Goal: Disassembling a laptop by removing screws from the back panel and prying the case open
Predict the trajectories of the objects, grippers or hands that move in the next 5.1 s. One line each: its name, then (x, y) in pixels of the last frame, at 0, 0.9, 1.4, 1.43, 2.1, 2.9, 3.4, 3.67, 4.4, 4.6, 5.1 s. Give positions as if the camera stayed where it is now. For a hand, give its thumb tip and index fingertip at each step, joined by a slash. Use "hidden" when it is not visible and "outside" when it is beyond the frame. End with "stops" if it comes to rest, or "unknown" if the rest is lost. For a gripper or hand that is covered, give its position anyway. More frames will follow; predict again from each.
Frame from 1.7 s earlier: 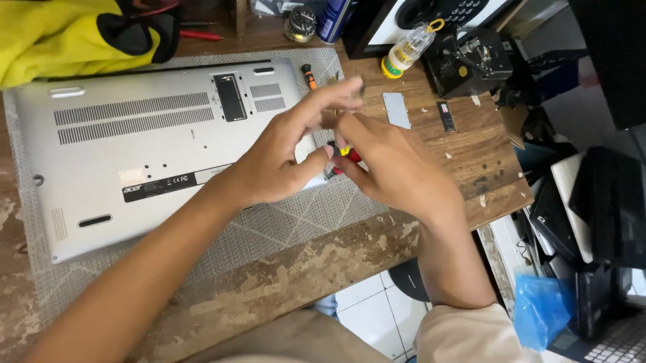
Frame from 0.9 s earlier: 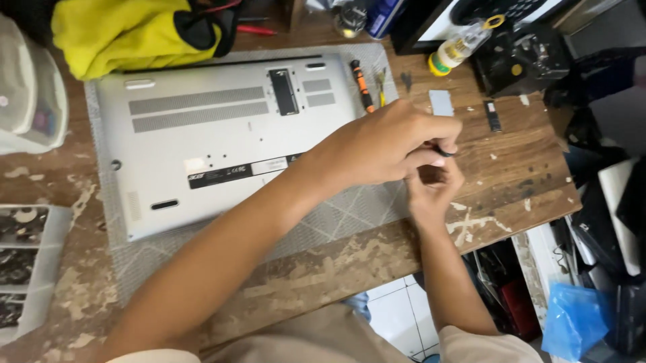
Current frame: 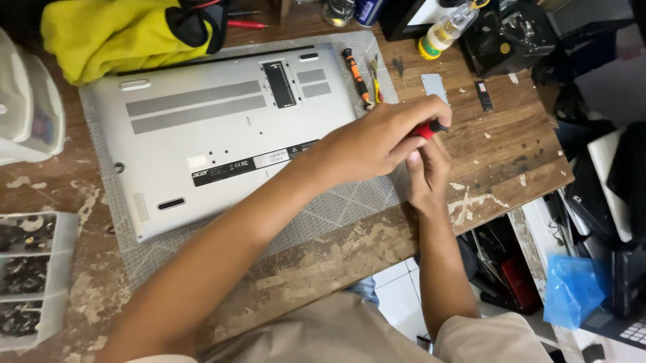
red and black screwdriver: (420, 132) (408, 140) (413, 138) (413, 137) (414, 144) (420, 140) (417, 142) (422, 143) (413, 147) (415, 142) (417, 140)
left hand: (417, 140)/(440, 131) (430, 159)/(422, 134) (428, 151)/(435, 133) (426, 150)/(437, 134) (428, 152)/(446, 139) (422, 150)/(442, 137) (420, 152)/(443, 132) (424, 158)/(443, 132) (419, 143)/(423, 144) (410, 151)/(430, 144) (413, 140)/(431, 133)
right hand: (417, 150)/(406, 152) (395, 161)/(401, 148) (404, 158)/(403, 147) (405, 158)/(402, 147) (399, 158)/(401, 141) (395, 162)/(408, 131) (403, 159)/(408, 140) (404, 159)/(410, 137) (398, 161)/(406, 161) (401, 159)/(406, 173) (404, 156)/(395, 166)

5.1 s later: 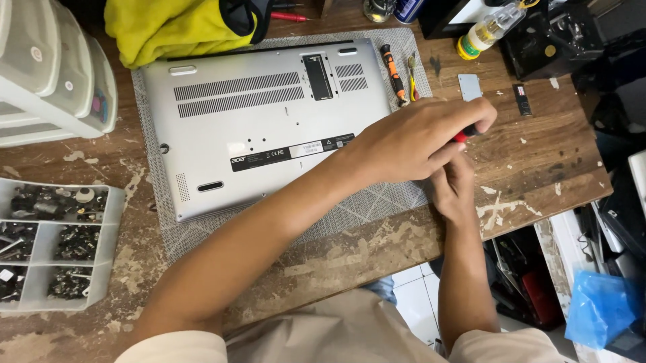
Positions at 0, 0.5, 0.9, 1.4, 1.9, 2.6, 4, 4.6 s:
left hand: (454, 137)/(477, 130) (462, 142)/(483, 145) (466, 147)/(481, 145) (465, 145)/(478, 143) (458, 152)/(491, 134) (468, 153)/(492, 123) (482, 156)/(496, 131) (453, 153)/(508, 131)
right hand: (440, 155)/(429, 164) (442, 157)/(440, 159) (445, 164)/(439, 156) (441, 160)/(444, 145) (434, 158)/(448, 132) (436, 155)/(443, 135) (459, 145)/(486, 136) (462, 149)/(479, 116)

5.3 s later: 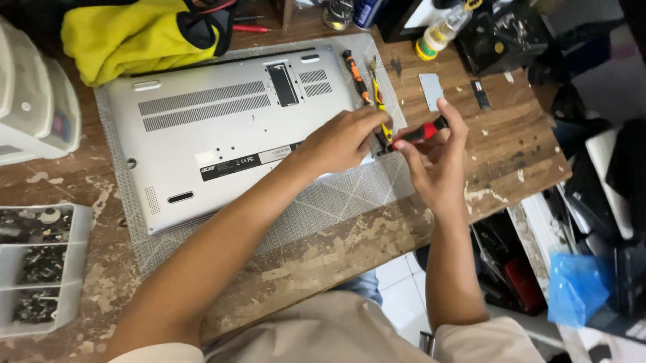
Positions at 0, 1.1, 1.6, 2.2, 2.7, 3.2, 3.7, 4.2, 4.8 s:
red and black screwdriver: (418, 134) (283, 79) (277, 90) (276, 88) (276, 87) (276, 84) (234, 98) (168, 84) (173, 87)
tiny screw: hidden (257, 129) (252, 145) (246, 145) (214, 149) stops
left hand: (363, 139)/(399, 117) (233, 139)/(227, 123) (238, 148)/(232, 141) (245, 151)/(243, 145) (225, 149)/(220, 146) (229, 158)/(222, 157) (230, 140)/(224, 129) (171, 108)/(180, 126) (172, 108)/(186, 131)
right hand: (401, 143)/(444, 103) (284, 62)/(308, 21) (276, 81)/(298, 33) (272, 84)/(299, 28) (273, 83)/(302, 27) (271, 84)/(300, 27) (231, 98)/(266, 30) (229, 165)/(214, 136) (214, 159)/(211, 151)

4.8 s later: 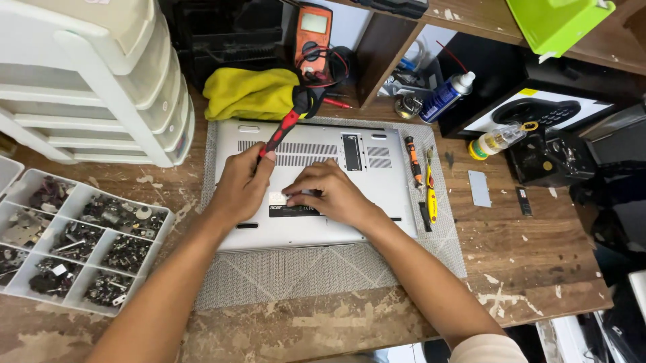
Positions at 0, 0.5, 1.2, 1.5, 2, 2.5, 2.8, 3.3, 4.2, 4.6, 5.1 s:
red and black screwdriver: (275, 139) (276, 145) (281, 144) (282, 143) (283, 146) (288, 151) (309, 169) (308, 175) stops
left hand: (268, 155)/(271, 174) (271, 157)/(270, 175) (273, 157)/(268, 178) (273, 156)/(267, 178) (275, 157)/(268, 178) (278, 161)/(270, 180) (299, 182)/(284, 187) (297, 186)/(275, 193) (302, 189)/(283, 190) stops
right hand: (286, 202)/(285, 195) (286, 203)/(288, 198) (292, 188)/(294, 189) (283, 196)/(284, 194) (282, 200)/(286, 197) (303, 192)/(308, 188) (386, 174)/(389, 173) (422, 179)/(428, 180) (427, 178)/(424, 180) (424, 180)/(420, 176) (426, 187)/(419, 179)

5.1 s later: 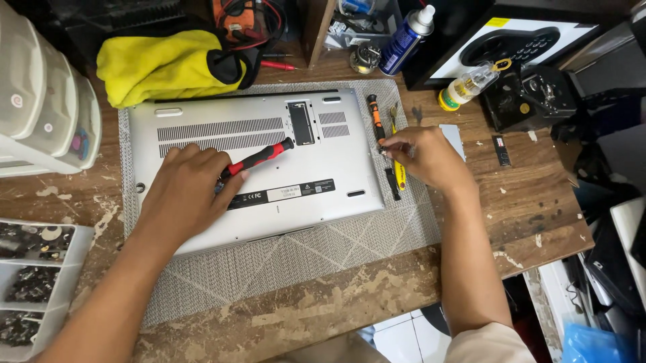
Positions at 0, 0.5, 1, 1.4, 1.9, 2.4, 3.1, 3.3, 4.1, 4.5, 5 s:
silver Acer laptop: (256, 168) (256, 168) (256, 168) (256, 168) (256, 168) (256, 168) (256, 168) (256, 168) (261, 164) (262, 165) (266, 157)
red and black screwdriver: (249, 161) (279, 194) (303, 189) (398, 120) (414, 152) (419, 155) (423, 149) stops
left hand: (243, 176)/(223, 181) (266, 203)/(250, 195) (268, 202)/(256, 193) (258, 193)/(254, 195) (258, 189)/(254, 193) (258, 190)/(253, 194) (257, 190)/(252, 195) (245, 183)/(238, 186) (181, 137)/(145, 121) (173, 128)/(158, 123) (143, 123)/(126, 121)
right hand: (390, 153)/(381, 145) (299, 216)/(294, 180) (315, 207)/(316, 195) (405, 138)/(407, 128) (412, 159)/(418, 154) (416, 162)/(422, 155) (404, 141)/(406, 121) (363, 153)/(363, 131) (324, 137)/(353, 102) (320, 125)/(349, 94) (348, 107)/(371, 83)

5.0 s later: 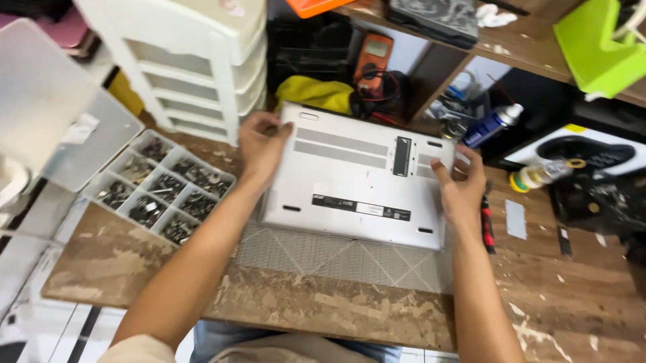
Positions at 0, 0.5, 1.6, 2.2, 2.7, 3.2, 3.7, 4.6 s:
silver Acer laptop: (360, 176) (370, 177) (375, 201) (386, 218) (329, 233) (336, 220) (349, 201) (344, 191)
left hand: (295, 128)/(286, 124) (292, 108)/(287, 107) (328, 128)/(311, 124) (330, 233)/(311, 198) (323, 169)/(296, 136) (406, 154)/(385, 139) (415, 171)/(373, 158) (396, 151)/(371, 155)
right hand: (434, 159)/(456, 147) (465, 160)/(492, 151) (469, 175)/(477, 156) (481, 261)/(493, 248) (409, 282)/(397, 256) (395, 259)/(370, 255) (373, 254)/(345, 251) (374, 256)/(342, 260)

